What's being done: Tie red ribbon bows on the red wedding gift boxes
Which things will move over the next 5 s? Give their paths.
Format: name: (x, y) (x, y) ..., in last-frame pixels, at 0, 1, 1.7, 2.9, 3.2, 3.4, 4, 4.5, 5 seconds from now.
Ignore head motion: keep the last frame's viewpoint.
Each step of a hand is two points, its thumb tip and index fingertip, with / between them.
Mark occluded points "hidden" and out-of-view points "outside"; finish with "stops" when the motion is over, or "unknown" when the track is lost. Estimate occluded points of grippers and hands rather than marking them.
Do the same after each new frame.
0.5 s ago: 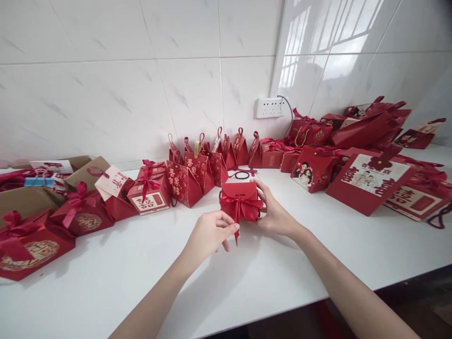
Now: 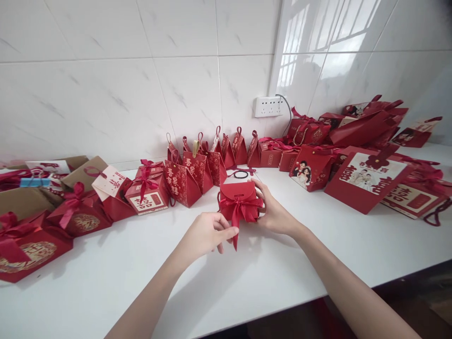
red gift box with gold emblem: (239, 202) (238, 215) (235, 208) (237, 211) (238, 211) (240, 208) (239, 211) (239, 216) (238, 215)
red satin ribbon: (238, 202) (237, 208) (234, 208) (237, 210) (237, 209) (232, 210) (234, 208) (234, 211) (236, 214)
left hand: (237, 226)/(227, 234) (224, 218)/(218, 228) (219, 211)/(212, 221) (222, 209)/(213, 222) (223, 207)/(214, 222) (225, 208)/(216, 223) (221, 207)/(212, 221) (217, 206)/(209, 222) (216, 208)/(209, 224)
right hand: (248, 221)/(249, 179) (259, 197)/(255, 209) (250, 200)/(257, 210) (252, 195)/(259, 211) (254, 203)/(260, 194) (231, 235)/(228, 228) (233, 230)/(228, 223) (256, 257)/(253, 255) (257, 197)/(260, 210)

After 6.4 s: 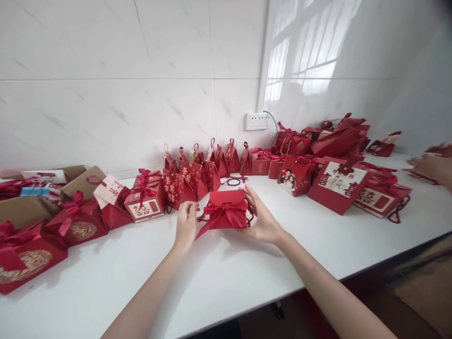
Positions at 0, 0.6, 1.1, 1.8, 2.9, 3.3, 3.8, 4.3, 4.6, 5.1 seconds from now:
red gift box with gold emblem: (227, 210) (259, 251) (261, 256) (264, 267) (261, 269) (263, 273) (262, 273) (259, 279) (262, 283) (271, 292)
red satin ribbon: (225, 208) (259, 235) (260, 240) (260, 247) (257, 249) (259, 254) (258, 256) (257, 261) (261, 263) (255, 263)
left hand: (196, 203)/(198, 207) (242, 240)/(228, 260) (240, 243)/(231, 260) (166, 249)/(157, 263) (241, 260)/(228, 277) (236, 251)/(219, 267) (237, 258)/(220, 270) (230, 260)/(216, 273) (230, 256)/(218, 272) (242, 272)/(231, 284)
right hand: (235, 228)/(244, 185) (272, 275)/(276, 222) (285, 259)/(295, 274) (344, 212)/(348, 219) (272, 234)/(288, 263) (283, 254)/(289, 257) (285, 270)/(297, 275) (289, 261)/(309, 268) (297, 258)/(305, 270) (264, 250)/(251, 251)

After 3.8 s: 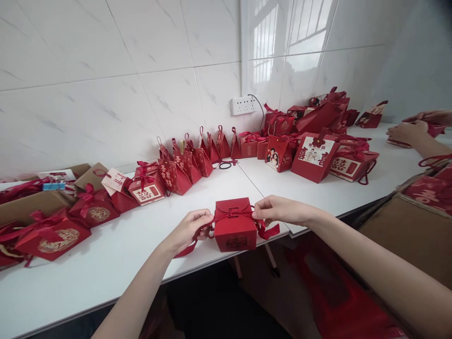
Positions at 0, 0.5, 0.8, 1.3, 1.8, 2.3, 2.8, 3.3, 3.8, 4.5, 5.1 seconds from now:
red gift box with gold emblem: (235, 224) (233, 228) (233, 229) (239, 233) stops
left hand: (217, 216)/(206, 227) (213, 219)/(203, 229) (211, 215)/(204, 228) (218, 222)/(212, 232) (213, 227)/(216, 229) (226, 209)/(224, 216) (228, 204)/(228, 206) (231, 214)/(233, 218) (230, 212)/(231, 215) (229, 208)/(225, 214) (229, 208)/(224, 214)
right hand: (249, 218)/(261, 223) (255, 213)/(272, 218) (255, 208)/(264, 216) (235, 207)/(227, 210) (234, 210)/(234, 206) (237, 214)/(234, 215) (235, 212)/(241, 214) (234, 210)/(237, 213) (236, 209)/(236, 210) (237, 208)/(238, 209) (242, 220)/(239, 219)

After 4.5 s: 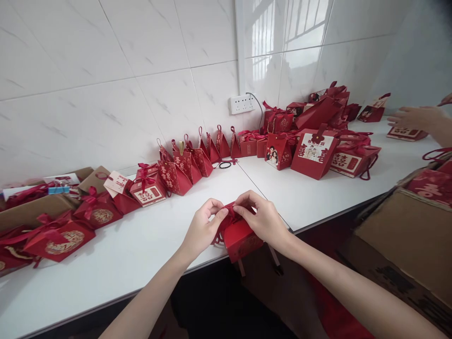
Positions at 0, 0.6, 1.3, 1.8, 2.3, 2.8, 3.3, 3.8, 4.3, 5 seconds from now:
red satin ribbon: (230, 212) (231, 213) (234, 217) (236, 220) (237, 218) (238, 217) (248, 211) (247, 207) (241, 210) (237, 214)
left hand: (228, 207)/(224, 213) (228, 207)/(223, 213) (226, 220)/(222, 226) (225, 232)/(222, 237) (220, 231)/(222, 234) (216, 230)/(218, 225) (244, 214)/(242, 218) (241, 214)/(243, 206) (239, 212)/(243, 209) (225, 223)/(220, 235)
right hand: (236, 207)/(236, 208) (240, 219)/(237, 217) (252, 210)/(245, 214) (262, 209)/(250, 216) (268, 210)/(255, 214) (263, 205)/(258, 200) (258, 208)/(261, 217) (256, 190)/(257, 197) (242, 189)/(246, 195) (252, 209)/(250, 211)

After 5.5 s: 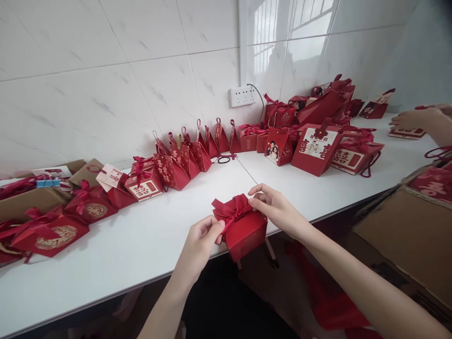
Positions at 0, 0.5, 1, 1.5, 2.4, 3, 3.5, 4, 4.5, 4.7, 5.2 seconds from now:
red gift box with gold emblem: (242, 228) (241, 228) (243, 230) (244, 231) (241, 229) (241, 191) (238, 197) (240, 204) (241, 204) (240, 203) (245, 204)
red satin ribbon: (235, 212) (236, 214) (239, 217) (240, 218) (239, 218) (241, 177) (236, 183) (245, 190) stops
left hand: (224, 220)/(215, 240) (226, 227)/(212, 244) (225, 227)/(208, 240) (215, 209)/(217, 214) (210, 208)/(223, 206) (202, 197)/(204, 199) (231, 185)/(229, 180) (240, 196)/(244, 190) (249, 196)/(249, 186) (247, 195)/(246, 185) (254, 196)/(253, 184)
right hand: (248, 198)/(249, 197) (249, 195)/(259, 191) (252, 199)/(266, 197) (247, 189)/(246, 206) (239, 293)/(269, 234) (264, 198)/(266, 184) (251, 199)/(250, 183) (259, 202)/(253, 202) (258, 206)/(255, 209) (257, 207)/(252, 211) (241, 214)/(246, 229)

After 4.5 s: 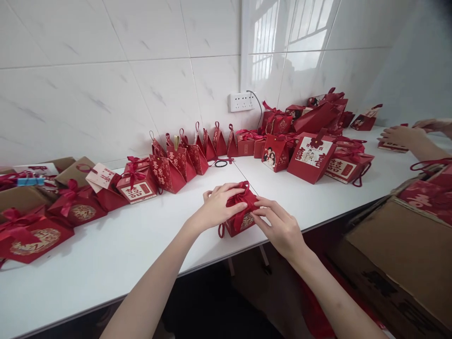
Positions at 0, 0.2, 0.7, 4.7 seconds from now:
left hand: (247, 202)/(246, 192) (245, 201)/(243, 191) (251, 202)/(250, 190) (225, 182)/(224, 184)
right hand: (256, 213)/(252, 216) (254, 214)/(250, 218) (238, 221)/(243, 237) (282, 173)/(273, 169)

